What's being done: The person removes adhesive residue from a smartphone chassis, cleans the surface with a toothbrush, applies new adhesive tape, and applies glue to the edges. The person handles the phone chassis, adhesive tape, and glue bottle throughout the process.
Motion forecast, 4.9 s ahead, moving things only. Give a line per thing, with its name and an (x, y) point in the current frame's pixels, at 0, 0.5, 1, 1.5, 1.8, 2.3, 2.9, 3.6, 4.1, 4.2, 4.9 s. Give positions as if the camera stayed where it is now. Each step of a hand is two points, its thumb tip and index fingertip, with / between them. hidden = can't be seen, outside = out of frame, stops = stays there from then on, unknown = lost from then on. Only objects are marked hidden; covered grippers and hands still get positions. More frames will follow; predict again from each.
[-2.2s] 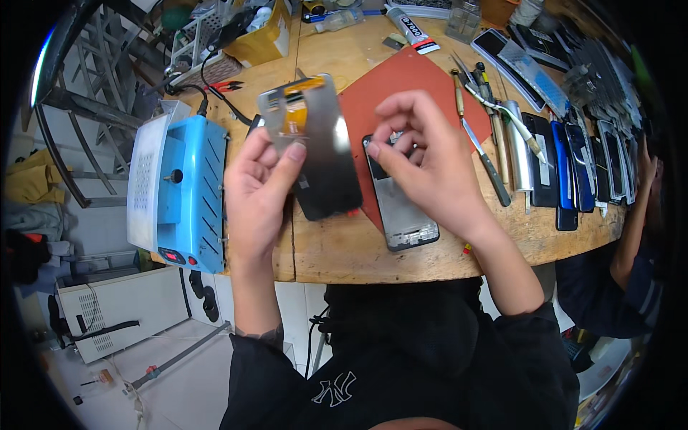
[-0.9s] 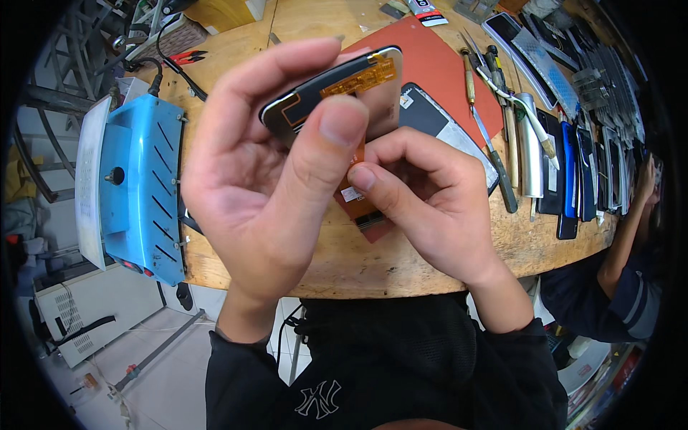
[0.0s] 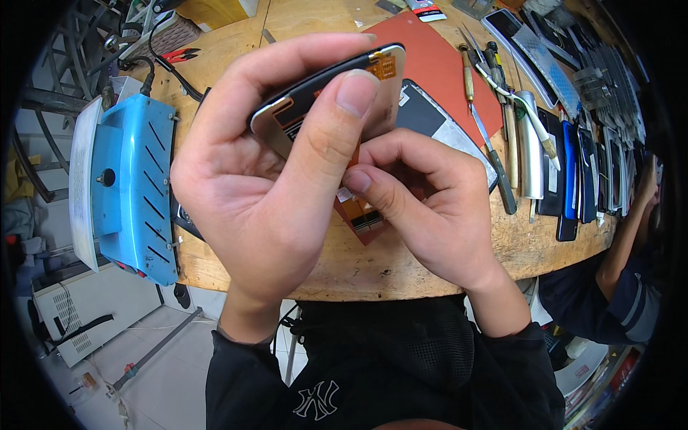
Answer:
phone display panel with orange flex cable: (371, 113) (370, 116) (353, 115) (330, 118) (319, 114) (290, 124) (262, 226) (341, 183) (325, 182) (322, 181) (155, 222)
left hand: (356, 96)/(337, 39) (355, 96)/(336, 40) (330, 85)/(314, 38) (323, 47)/(308, 15) (285, 41)/(294, 22) (247, 54)/(256, 38) (207, 230)/(203, 182) (280, 251)/(261, 187) (269, 255)/(251, 192) (268, 253)/(250, 192) (169, 288)/(141, 258)
right hand: (351, 176)/(344, 167) (352, 175)/(345, 168) (346, 181)/(348, 172) (350, 179)/(355, 171) (340, 182)/(345, 174) (314, 191)/(322, 178) (354, 259)/(354, 235) (347, 284)/(335, 269) (336, 290)/(317, 278) (335, 288)/(312, 279) (333, 175)/(328, 161)

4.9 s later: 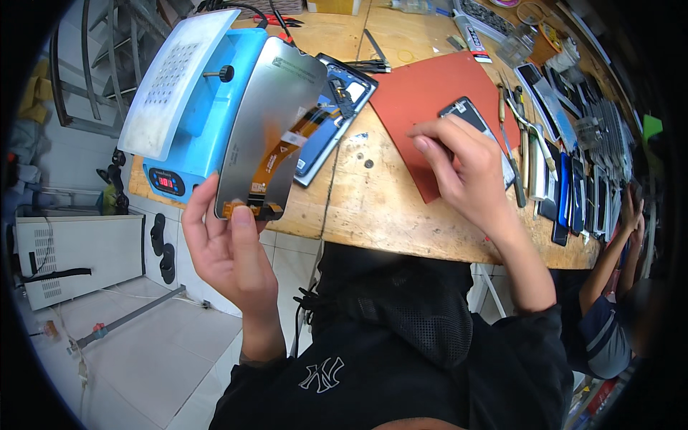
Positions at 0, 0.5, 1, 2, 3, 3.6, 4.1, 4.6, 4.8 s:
phone display panel with orange flex cable: (269, 129) (307, 127) (312, 125) stops
black and silver phone chassis: (473, 124) (473, 124) (459, 145) (443, 153) stops
yellow glue tube: hidden hidden hidden hidden (499, 206) (519, 197) (522, 182) (523, 177) (528, 177)
small black glue cap: hidden hidden hidden hidden (463, 211) (447, 141) (429, 92) stops
left hand: (236, 209)/(206, 174) (278, 185)/(262, 156) (287, 170)/(272, 145) (377, 226)/(386, 210) (480, 200)/(465, 211) (464, 142)/(449, 171) (408, 140)/(409, 113) (393, 132)/(398, 120) (387, 135)/(397, 129)
right hand: (419, 142)/(418, 132) (436, 109)/(440, 97) (453, 174)/(487, 132) outside (507, 211)/(487, 194) (535, 201)/(509, 190) (543, 183)/(510, 171) (547, 180)/(511, 163) (551, 181)/(517, 158)

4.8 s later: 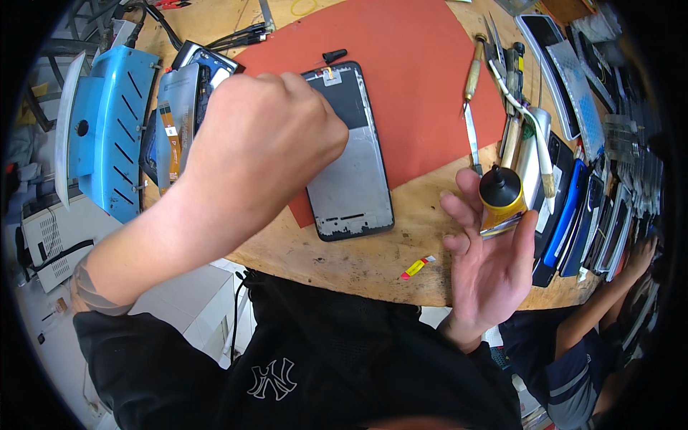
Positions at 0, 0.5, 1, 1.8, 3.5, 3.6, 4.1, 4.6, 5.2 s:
yellow glue tube: (502, 199) (502, 193) (484, 198) (478, 195) (463, 201) (467, 200) (462, 205) (470, 202) (469, 205)
left hand: (265, 129)/(272, 122) (272, 99)/(275, 94) (255, 58)/(249, 67) (294, 230)/(296, 225) (290, 203)/(313, 197) (287, 206)/(317, 198) (299, 206)/(314, 202) (294, 207)/(314, 203) (293, 211)/(305, 207)
right hand: (541, 215)/(491, 163) (544, 215)/(496, 160) (528, 213)/(479, 168) (533, 210)/(473, 163) (521, 211)/(458, 168) (522, 208)/(459, 167) (515, 211)/(451, 166) (525, 213)/(464, 168) (525, 211)/(459, 166)

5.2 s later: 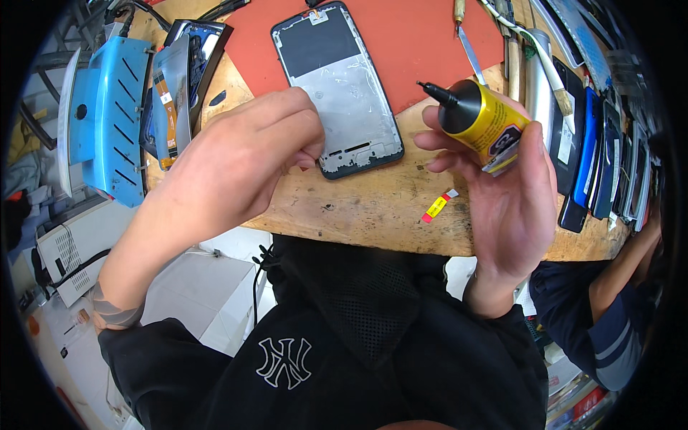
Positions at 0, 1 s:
left hand: (294, 158)/(304, 148) (310, 156)/(313, 149)

